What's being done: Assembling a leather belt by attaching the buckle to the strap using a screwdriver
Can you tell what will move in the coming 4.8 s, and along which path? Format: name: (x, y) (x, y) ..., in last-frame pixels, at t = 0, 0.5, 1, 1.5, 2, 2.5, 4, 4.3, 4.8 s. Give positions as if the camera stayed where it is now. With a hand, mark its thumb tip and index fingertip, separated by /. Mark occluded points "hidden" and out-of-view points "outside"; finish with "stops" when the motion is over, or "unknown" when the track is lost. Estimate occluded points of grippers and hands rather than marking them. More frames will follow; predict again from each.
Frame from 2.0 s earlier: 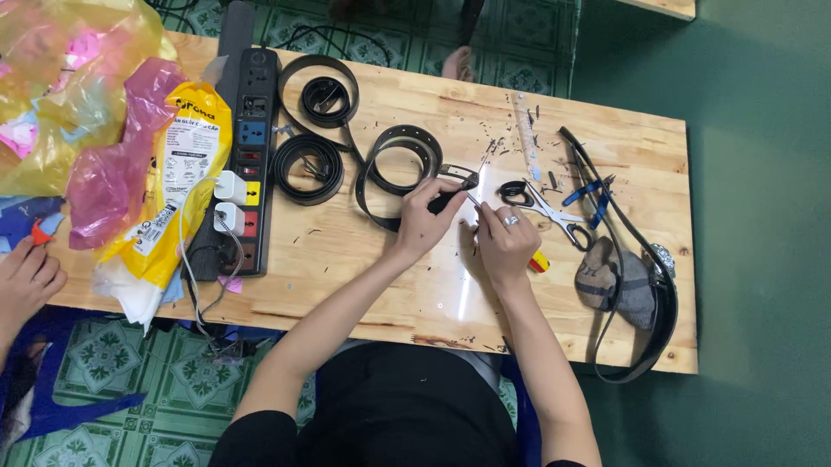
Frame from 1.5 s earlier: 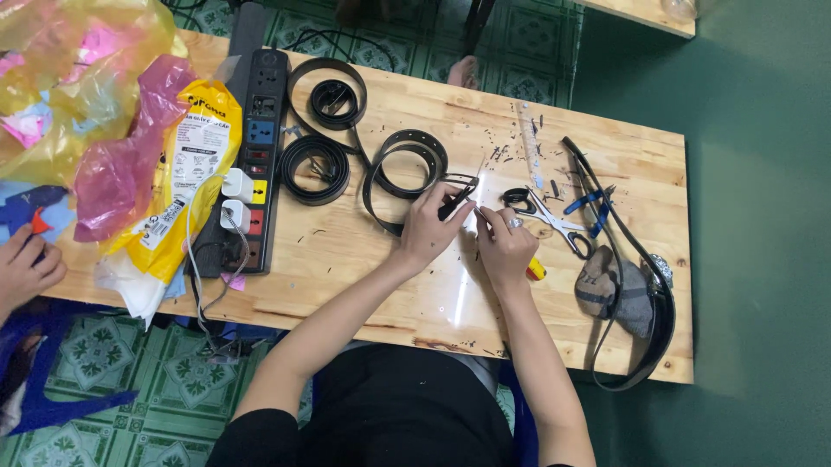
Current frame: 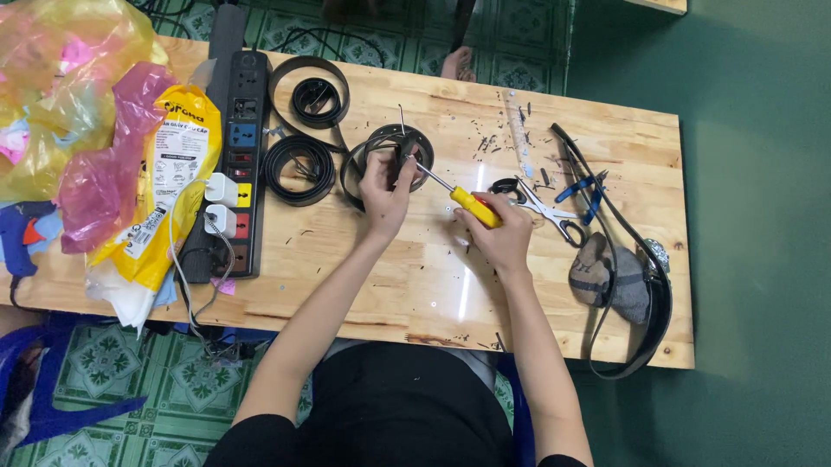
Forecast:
yellow and red screwdriver: (464, 198) (478, 192) (474, 190) (470, 189) (461, 192) (460, 191) (479, 207) (492, 212) (505, 214)
metal belt buckle with black tab: (397, 144) (404, 144) (402, 140) (401, 138) (394, 137) (390, 139) (429, 160) (433, 165) (443, 175)
left hand: (412, 158)/(405, 163) (408, 155)/(416, 157) (402, 152)/(412, 160) (399, 150)/(405, 165) (392, 149)/(398, 165) (396, 147)/(394, 143) (439, 180)/(429, 174) (446, 184)/(436, 173) (452, 195)/(444, 179)
right hand: (459, 208)/(473, 193) (506, 193)/(499, 190) (498, 195)/(500, 190) (496, 191)/(494, 186) (471, 206)/(479, 191) (469, 207)/(478, 192) (465, 208)/(473, 189) (475, 203)/(471, 201) (481, 207)/(480, 202)

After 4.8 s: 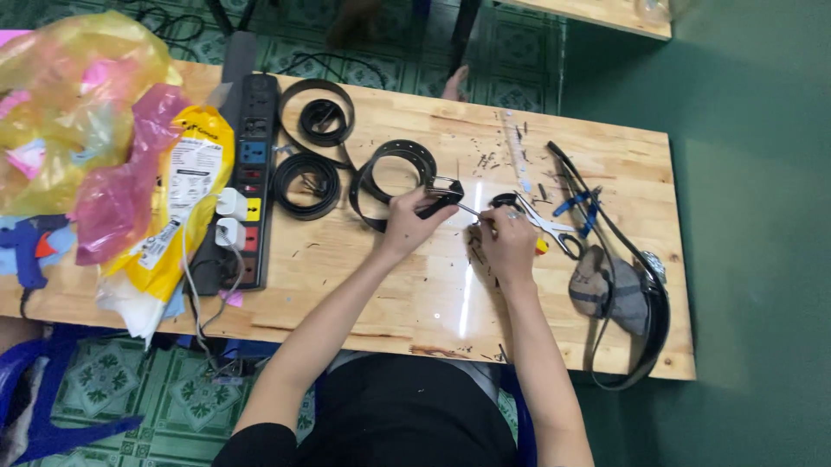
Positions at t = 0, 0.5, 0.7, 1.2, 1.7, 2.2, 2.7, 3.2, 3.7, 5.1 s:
yellow and red screwdriver: (506, 227) (513, 241) (509, 244) (514, 240) (518, 239) (517, 230) (520, 242) (518, 249) (514, 250) (518, 234)
left hand: (456, 208)/(447, 193) (458, 212)/(451, 197) (458, 213)/(452, 196) (458, 214)/(454, 197) (460, 218)/(455, 201) (456, 207)/(458, 201) (457, 209)/(459, 200) (457, 210)/(457, 203) (452, 208)/(451, 205) (452, 213)/(459, 206)

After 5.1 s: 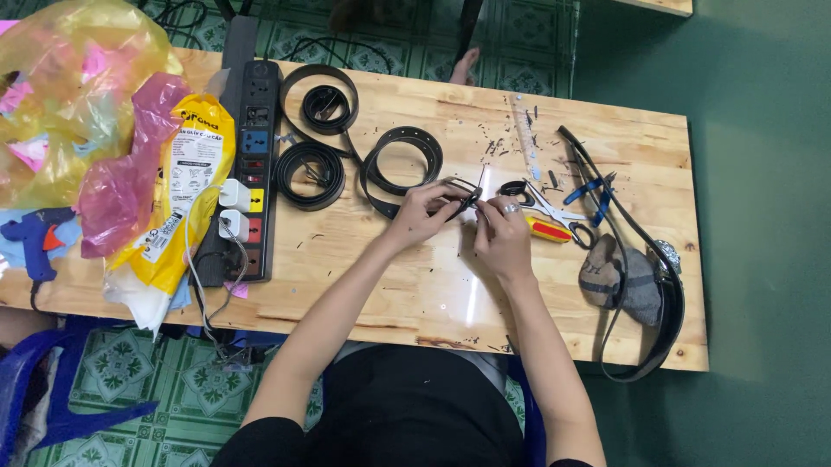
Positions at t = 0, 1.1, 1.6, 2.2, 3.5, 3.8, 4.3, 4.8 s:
yellow and red screwdriver: (527, 223) (528, 239) (530, 239) (531, 240) (532, 232) stops
left hand: (459, 202)/(465, 194) (449, 190)/(453, 191) (452, 187)/(449, 190) (463, 200)/(461, 198) (460, 216)/(461, 209) (461, 216)/(463, 209) (458, 212)/(462, 194) (462, 210)/(466, 190)
right hand: (480, 209)/(478, 205) (470, 211)/(471, 204) (465, 207)/(471, 206) (467, 209)/(472, 206) (466, 219)/(473, 219) stops

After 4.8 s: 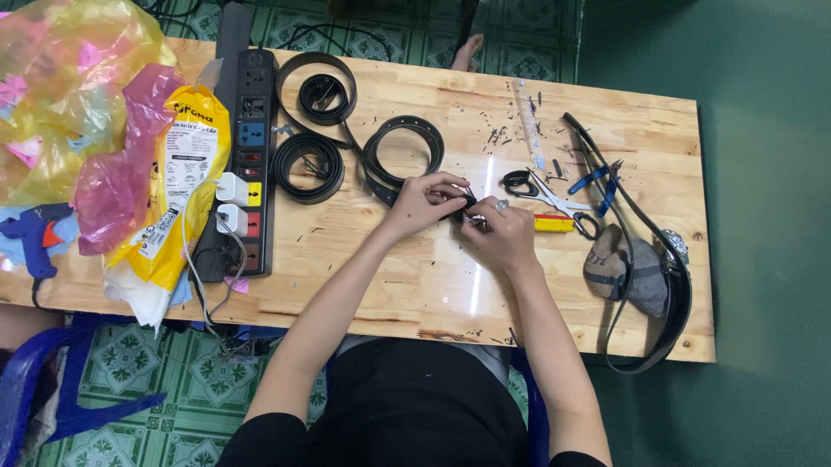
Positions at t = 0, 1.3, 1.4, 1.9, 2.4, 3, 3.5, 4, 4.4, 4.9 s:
yellow and red screwdriver: (534, 222) (556, 222) (552, 225) (537, 218) (544, 215) (556, 218) (557, 221) (557, 223) (558, 225) (567, 219)
left hand: (464, 203)/(467, 183) (446, 175)/(452, 173) (436, 166)/(443, 161) (442, 180)/(445, 181) (448, 193)/(449, 194) (446, 182)/(441, 182) (446, 183)/(437, 188) (441, 179)/(439, 185) (438, 182)/(437, 191) (436, 179)/(443, 182)
right hand: (467, 216)/(471, 218) (488, 195)/(497, 186) (478, 200)/(490, 193) (475, 225)/(470, 219) (481, 213)/(476, 208) (502, 198)/(491, 192) (506, 203)/(494, 195) (506, 205)/(497, 194) (505, 208)/(497, 195) (525, 191)/(517, 191)

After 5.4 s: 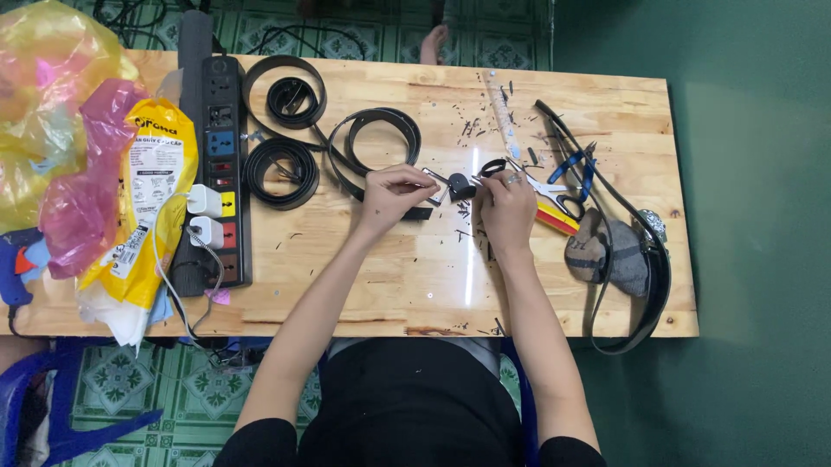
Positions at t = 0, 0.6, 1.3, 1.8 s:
left hand: (438, 192)/(434, 179) (440, 204)/(437, 191) (441, 213)/(441, 198) (439, 193)/(448, 186)
right hand: (489, 186)/(483, 186) (441, 200)/(436, 199) (435, 207)/(436, 208) (445, 203)/(444, 207)

